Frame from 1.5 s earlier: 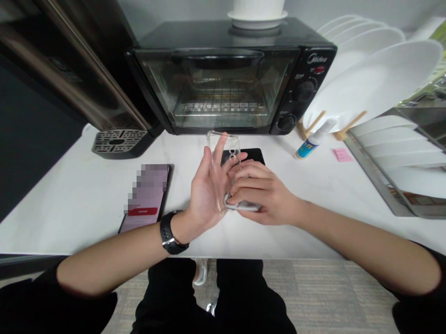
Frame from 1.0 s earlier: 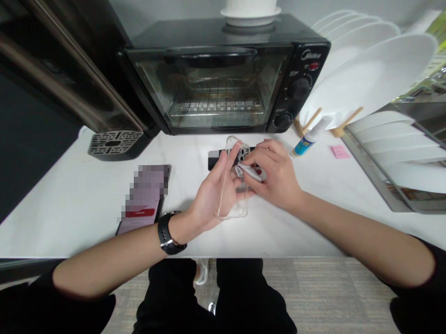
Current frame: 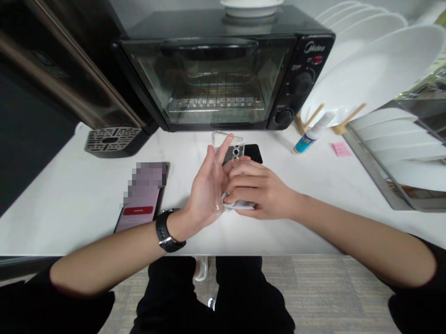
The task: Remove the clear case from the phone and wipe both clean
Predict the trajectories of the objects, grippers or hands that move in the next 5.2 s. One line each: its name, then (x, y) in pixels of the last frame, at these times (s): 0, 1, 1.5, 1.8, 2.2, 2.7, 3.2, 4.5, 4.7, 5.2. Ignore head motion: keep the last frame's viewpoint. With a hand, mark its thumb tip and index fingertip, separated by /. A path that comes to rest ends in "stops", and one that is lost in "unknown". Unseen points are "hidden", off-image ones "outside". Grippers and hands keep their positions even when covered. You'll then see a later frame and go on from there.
clear phone case: (228, 171) (237, 182) (227, 168) (240, 187) (230, 167) (237, 180) stops
grey cleaning cloth: (238, 203) (240, 189) (242, 181) (255, 162) (234, 205) (259, 155) (265, 154) (261, 160) (244, 194) (253, 175)
left hand: (211, 145)/(232, 137) (226, 152)/(251, 149) (213, 141)/(231, 134) (236, 151)/(263, 166) (212, 139)/(235, 132) (235, 155)/(255, 149) (246, 155)/(251, 169) (243, 160)/(253, 157) (244, 168)/(253, 152) (241, 162)/(252, 153)
right hand: (228, 205)/(227, 205) (229, 196)/(227, 190) (231, 183)/(231, 179) (244, 161)/(244, 160) (225, 210)/(224, 204) (249, 153)/(248, 153) (251, 151)/(248, 149) (248, 160)/(242, 156) (237, 203)/(229, 193) (243, 179)/(236, 172)

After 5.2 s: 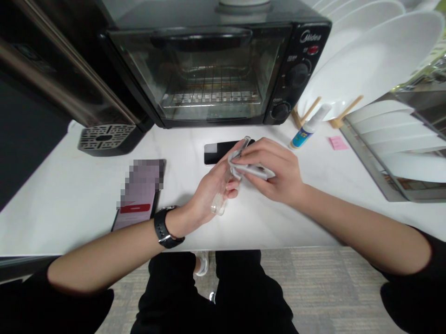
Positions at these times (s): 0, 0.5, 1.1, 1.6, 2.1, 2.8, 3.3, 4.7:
grey cleaning cloth: (249, 170) (262, 143) (235, 212) (258, 149) (251, 169) (249, 178) (260, 149) (262, 148)
left hand: (237, 157)/(248, 147) (237, 154)/(247, 147) (240, 161)/(248, 142) (237, 155)/(250, 153) (237, 158)/(249, 152) (244, 164)/(254, 153) (240, 156)/(252, 154) (239, 157)/(251, 149)
right hand: (239, 173)/(232, 167) (250, 141)/(249, 143) (231, 214)/(223, 208) (248, 151)/(245, 150) (238, 174)/(236, 170) (239, 180)/(230, 174) (249, 148)/(245, 148) (255, 144)/(251, 148)

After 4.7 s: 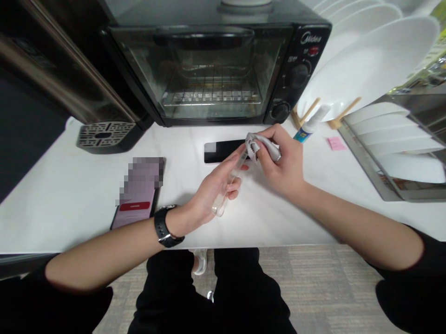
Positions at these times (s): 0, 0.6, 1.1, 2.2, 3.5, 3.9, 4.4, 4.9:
grey cleaning cloth: (261, 147) (236, 199) (246, 174) (240, 189) (237, 196) (257, 150) (254, 152) (234, 198)
left hand: (238, 155)/(251, 148) (240, 159)/(253, 146) (238, 159)/(251, 152) (239, 159)/(252, 146) (238, 157)/(247, 143) (239, 156)/(249, 153) (238, 157)/(245, 162) (238, 162)/(250, 146)
right hand: (255, 143)/(251, 147) (233, 207)/(220, 199) (240, 174)/(231, 168) (232, 193)/(223, 187) (229, 201)/(220, 192) (250, 151)/(241, 150) (248, 152)/(240, 152) (230, 201)/(217, 193)

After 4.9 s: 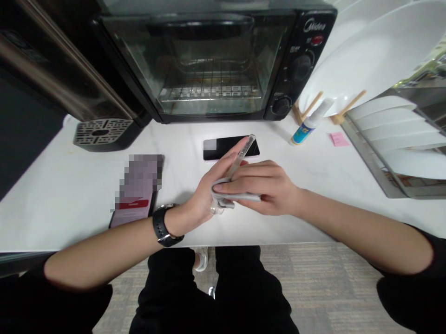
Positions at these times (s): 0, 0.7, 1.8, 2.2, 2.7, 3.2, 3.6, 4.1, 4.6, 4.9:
clear phone case: (233, 171) (229, 175) (229, 176) (228, 177) (250, 132) (227, 145) (241, 153) (244, 156) (249, 157) (247, 159)
grey cleaning cloth: (233, 196) (254, 146) (236, 173) (251, 145) (266, 133) (247, 161) (276, 139) (283, 134) (274, 144) (276, 158)
left hand: (238, 159)/(250, 142) (237, 151)/(245, 154) (238, 155)/(248, 147) (234, 150)/(248, 151) (259, 165)/(256, 133) (255, 182)/(251, 126) (257, 173)/(250, 133) (243, 191)/(256, 137) (254, 186)/(264, 136) (250, 181)/(264, 148)
right hand: (230, 199)/(216, 191) (249, 145)/(239, 142) (237, 173)/(223, 164) (250, 145)/(235, 134) (253, 132)/(249, 126) (235, 161)/(232, 157) (266, 140)/(257, 132) (278, 133)/(268, 118) (266, 140)/(257, 126) (262, 152)/(254, 138)

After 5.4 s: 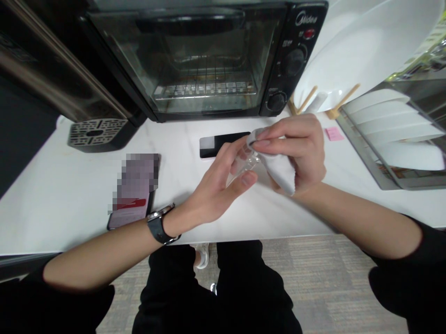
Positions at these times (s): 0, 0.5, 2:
grey cleaning cloth: (276, 166) (272, 139) (268, 146)
left hand: (248, 179)/(257, 139) (244, 176)/(261, 140) (237, 171)/(257, 141)
right hand: (263, 166)/(241, 148) (264, 138)/(248, 126) (254, 144)/(250, 126)

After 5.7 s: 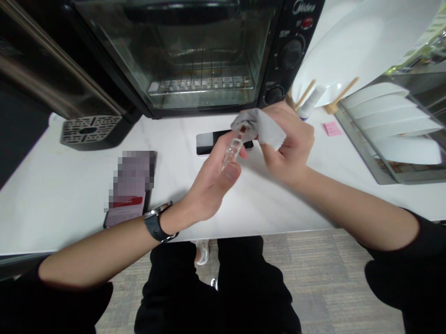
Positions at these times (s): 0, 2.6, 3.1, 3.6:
grey cleaning cloth: (261, 127) (254, 166) (254, 165) (271, 124)
right hand: (259, 133)/(237, 125) (251, 164)/(240, 144) (247, 161)/(243, 139) (253, 135)/(244, 129)

